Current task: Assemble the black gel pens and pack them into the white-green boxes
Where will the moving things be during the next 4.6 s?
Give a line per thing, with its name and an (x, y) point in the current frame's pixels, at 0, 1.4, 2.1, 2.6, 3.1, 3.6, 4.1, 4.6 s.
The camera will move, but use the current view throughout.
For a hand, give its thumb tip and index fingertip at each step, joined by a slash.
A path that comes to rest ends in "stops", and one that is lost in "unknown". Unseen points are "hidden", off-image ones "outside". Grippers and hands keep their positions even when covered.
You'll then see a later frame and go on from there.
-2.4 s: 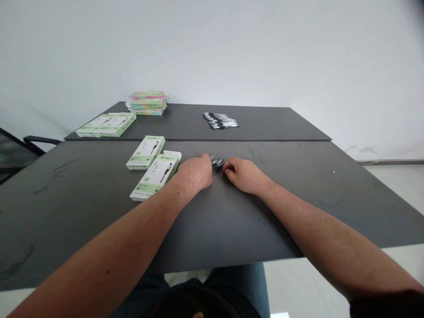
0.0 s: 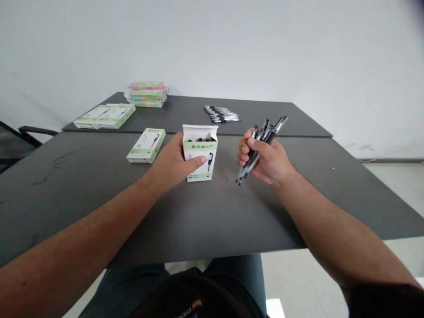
small bunch of black gel pens: (260, 148) (237, 161) (269, 104) (193, 85) (201, 94) (206, 105) (193, 140) (187, 141)
white-green pen box: (200, 157) (197, 158) (195, 162) stops
left hand: (201, 157)/(194, 140) (191, 162)/(176, 124) (190, 164)/(185, 155) (192, 164)/(189, 151) (192, 163)/(195, 149) (193, 164)/(195, 152) (193, 164)/(191, 146) (194, 165)/(190, 143)
right hand: (244, 140)/(245, 137) (221, 169)/(224, 166) (247, 115)/(258, 111) (162, 110)/(181, 106) (176, 111)/(192, 110) (180, 115)/(192, 116) (191, 153)/(190, 121) (198, 137)/(188, 124)

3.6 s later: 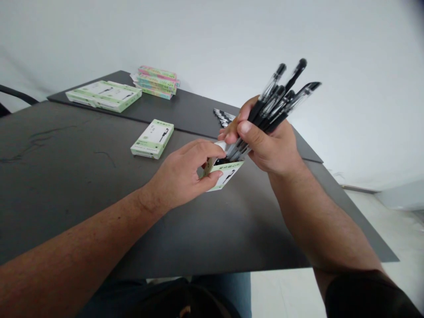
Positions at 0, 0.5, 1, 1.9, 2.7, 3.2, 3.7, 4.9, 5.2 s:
small bunch of black gel pens: (264, 118) (234, 149) (235, 151) (232, 152) (230, 152) (230, 152) (229, 148) (222, 157) (221, 158)
left hand: (216, 171)/(224, 159) (215, 170)/(219, 152) (216, 172)/(220, 149) (215, 173)/(219, 147) (216, 174)/(219, 146) (214, 172)/(219, 146) (218, 173)/(224, 134) (222, 172)/(241, 159) (221, 170)/(233, 155)
right hand: (240, 124)/(233, 123) (237, 165)/(227, 127) (247, 148)/(239, 133) (238, 147)/(240, 144) (239, 167)/(242, 159) (241, 173)/(242, 166) (221, 174)/(225, 163) (219, 184)/(222, 169) (219, 184)/(222, 170)

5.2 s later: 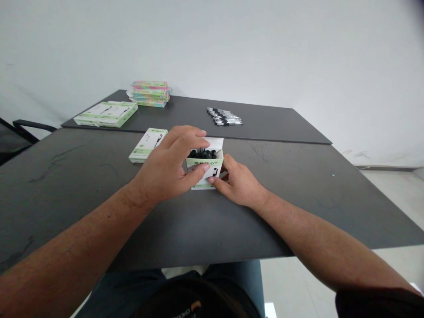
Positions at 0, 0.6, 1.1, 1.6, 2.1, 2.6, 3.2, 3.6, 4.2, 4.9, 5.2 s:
small bunch of black gel pens: (205, 155) (206, 156) (207, 155) (206, 155) (206, 156) (206, 157) (207, 157) (208, 156) (213, 151) (210, 156) hidden
left hand: (204, 166)/(210, 150) (205, 164)/(208, 151) (204, 165)/(199, 159) (203, 166)/(211, 159) (204, 167)/(215, 160) (200, 166)/(216, 155) (204, 168)/(206, 167) (204, 167)/(221, 147) (205, 174)/(205, 140) (195, 168)/(199, 155) (194, 165)/(195, 164)
right hand: (209, 180)/(211, 166) (210, 181)/(210, 168) (211, 181)/(211, 168) (210, 183)/(211, 170) (210, 183)/(212, 172) (209, 182)/(214, 174) (207, 183)/(215, 177) (208, 181)/(210, 166) (211, 177)/(214, 164) (221, 174)/(219, 156) (223, 171)/(224, 160)

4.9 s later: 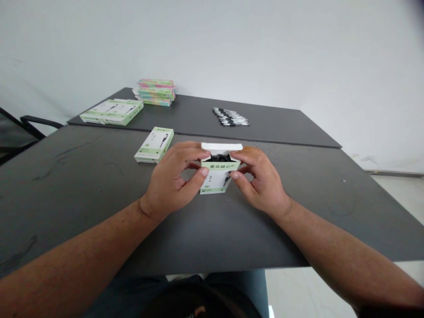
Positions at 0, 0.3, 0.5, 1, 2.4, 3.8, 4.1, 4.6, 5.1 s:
white-green pen box: (217, 174) (218, 175) (218, 175) (219, 177) (219, 180) hidden (186, 151) (177, 147) (176, 146)
left hand: (204, 169)/(210, 157) (204, 167)/(206, 166) (208, 170)/(201, 167) (211, 167)/(215, 158) (215, 175)/(218, 166) unknown
right hand: (232, 177)/(231, 158) (235, 174)/(237, 163) (235, 174)/(247, 151) (236, 172)/(233, 164) (234, 176)/(228, 169) (248, 160)/(260, 138) (245, 157)/(253, 137) (241, 161)/(245, 141) (239, 163)/(242, 143)

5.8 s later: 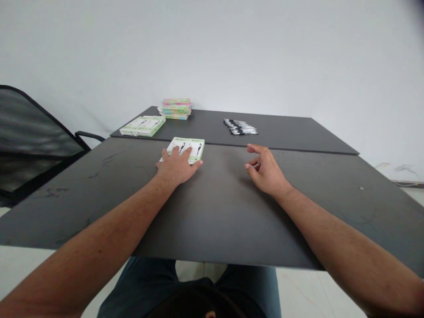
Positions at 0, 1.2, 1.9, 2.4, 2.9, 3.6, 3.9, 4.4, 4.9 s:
white-green pen box: (152, 125) (151, 126) (154, 126) (156, 128) (175, 148) (217, 193) (213, 196) stops
left hand: (202, 160)/(190, 148) (158, 134)/(147, 126) (159, 134)/(150, 127) (162, 137)/(153, 129) unknown
right hand: (246, 166)/(247, 148) (246, 167)/(249, 153) (246, 167)/(248, 155) (246, 167)/(247, 155) (246, 164)/(248, 151) (254, 159)/(256, 147) (255, 158)/(256, 150) (253, 132)/(253, 128) (237, 129)/(238, 125)

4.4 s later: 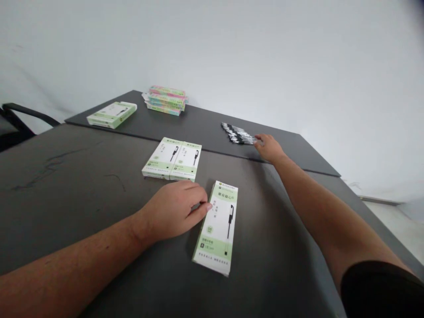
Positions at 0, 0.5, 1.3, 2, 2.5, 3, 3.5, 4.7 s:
white-green pen box: (218, 226) (218, 226) (218, 226) (220, 223) (217, 210) (209, 205) stops
larger bunch of black gel pens: (242, 138) (237, 137) (239, 139) (258, 191) (262, 205) (253, 224) (253, 224) (253, 218)
left hand: (206, 203)/(200, 209) (207, 208)/(198, 215) (204, 207)/(199, 213) (212, 204)/(213, 199) (221, 261)/(233, 240) (226, 262)/(239, 238) (253, 299)/(253, 250) (251, 254)/(252, 236)
right hand: (254, 143)/(253, 138) (235, 136)/(235, 131) (237, 138)/(239, 136) (256, 188)/(261, 187) (261, 215)/(267, 193) (258, 229)/(256, 213) (253, 221)/(243, 197) (259, 211)/(250, 194)

